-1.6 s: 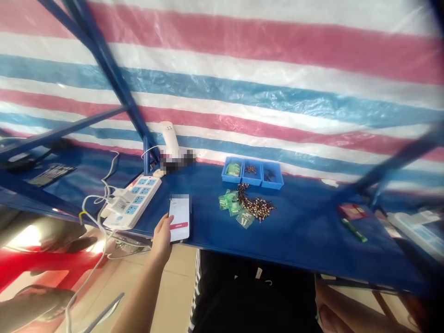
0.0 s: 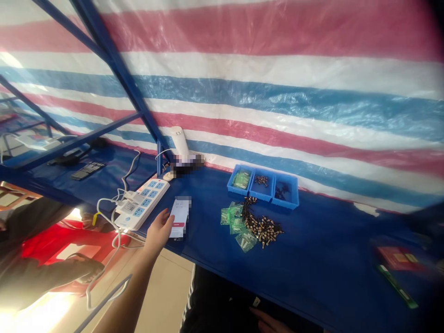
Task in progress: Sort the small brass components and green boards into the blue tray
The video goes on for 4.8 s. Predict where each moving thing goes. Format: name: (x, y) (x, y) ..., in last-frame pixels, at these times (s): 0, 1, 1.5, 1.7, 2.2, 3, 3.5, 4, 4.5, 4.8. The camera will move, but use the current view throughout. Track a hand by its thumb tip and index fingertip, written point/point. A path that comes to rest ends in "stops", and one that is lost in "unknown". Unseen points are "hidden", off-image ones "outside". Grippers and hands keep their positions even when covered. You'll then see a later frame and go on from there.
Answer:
small brass and black component: hidden hidden hidden (275, 223) (271, 215) (267, 214) stops
left hand: (174, 216)/(169, 210) (233, 228)/(231, 210) (254, 226)/(256, 213) (254, 224)/(259, 213) (263, 222)/(269, 213) (264, 220)/(268, 217) (264, 220)/(265, 217) stops
right hand: (258, 325)/(247, 303) (279, 247)/(278, 233) (277, 228)/(272, 222) (279, 226)/(273, 222) (275, 220)/(271, 217) (269, 219)/(268, 217) (268, 220)/(266, 215) stops

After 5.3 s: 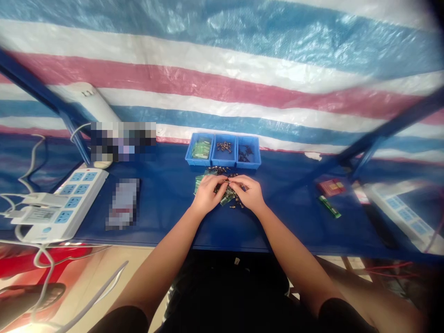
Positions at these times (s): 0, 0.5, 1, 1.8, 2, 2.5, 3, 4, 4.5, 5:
small brass and black component: hidden hidden hidden hidden hidden hidden (244, 185) (230, 181) stops
left hand: (227, 186)/(228, 181) (226, 187)/(228, 183) (227, 186)/(228, 183) (219, 180)/(221, 181) (220, 181)/(221, 182) (220, 181)/(221, 183) (221, 182)/(222, 184) (228, 186)/(228, 183) stops
right hand: (233, 185)/(229, 180) (232, 186)/(229, 181) (231, 186)/(229, 181) (231, 176)/(229, 167) (241, 179)/(238, 177) (252, 179)/(248, 178) (247, 185)/(246, 184) (232, 186)/(232, 179) stops

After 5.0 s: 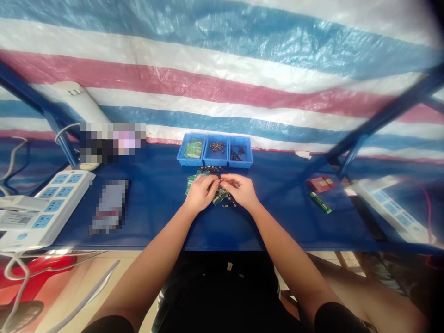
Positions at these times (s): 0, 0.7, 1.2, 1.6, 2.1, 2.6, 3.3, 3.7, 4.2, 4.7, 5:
small brass and black component: hidden hidden hidden hidden (236, 183) (225, 177) (220, 178) stops
left hand: (218, 183)/(220, 181) (219, 183)/(221, 181) (218, 183)/(219, 181) (210, 177)/(212, 174) (210, 178)/(214, 176) (217, 183)/(220, 181) stops
right hand: (222, 184)/(221, 177) (223, 183)/(222, 177) (222, 184)/(220, 179) (223, 174)/(222, 162) (239, 183)/(241, 184) (228, 181)/(225, 174) stops

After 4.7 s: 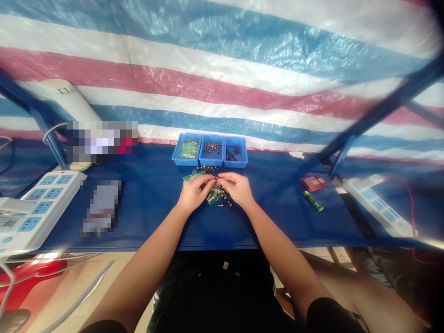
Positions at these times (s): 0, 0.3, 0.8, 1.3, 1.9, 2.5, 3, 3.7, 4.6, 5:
small brass and black component: hidden hidden hidden hidden hidden (232, 180) (221, 180) (217, 177) stops
right hand: (220, 180)/(218, 175) (220, 181)/(218, 176) (219, 181)/(218, 176) (228, 171)/(229, 170) (235, 175)/(233, 172) (236, 178)/(234, 179) (224, 180)/(225, 180) (220, 181)/(220, 176) (218, 182)/(216, 179) (218, 182)/(216, 179)

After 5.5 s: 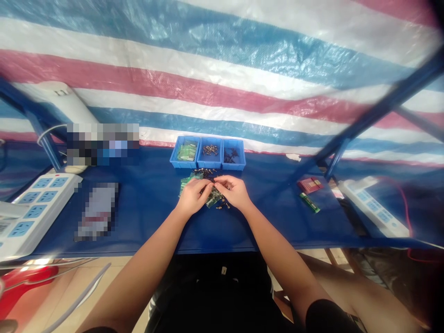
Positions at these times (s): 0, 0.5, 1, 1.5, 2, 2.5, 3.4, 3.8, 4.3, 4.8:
small brass and black component: hidden hidden hidden hidden hidden (223, 177) (218, 176) (214, 179) stops
left hand: (211, 186)/(213, 185) (214, 189)/(214, 191) (212, 186)/(212, 183) (211, 185)/(211, 183) (210, 185)/(210, 183) (211, 185)/(211, 184) (212, 185)/(211, 174) (211, 185)/(212, 181) stops
right hand: (216, 185)/(214, 180) (216, 185)/(212, 182) (216, 183)/(215, 181) (226, 173)/(225, 175) (230, 176)/(228, 174) (226, 179)/(224, 177) (222, 178)/(219, 178) (217, 184)/(215, 179) stops

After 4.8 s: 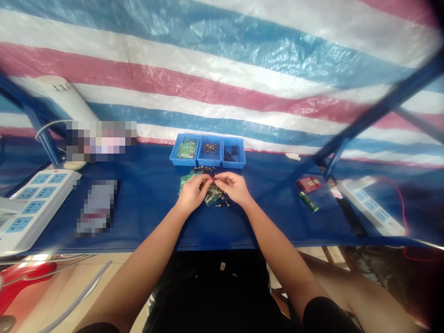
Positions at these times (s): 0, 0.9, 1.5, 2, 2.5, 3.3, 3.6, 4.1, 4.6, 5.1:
small brass and black component: hidden hidden hidden hidden hidden (229, 176) (228, 171) (216, 178) stops
right hand: (217, 183)/(215, 179) (216, 183)/(215, 180) (216, 183)/(215, 180) (217, 182)/(216, 179) (234, 165)/(235, 159) (232, 178)/(230, 178) (231, 173)/(226, 168) (219, 180)/(220, 177) (218, 182)/(217, 178) (218, 182)/(216, 178)

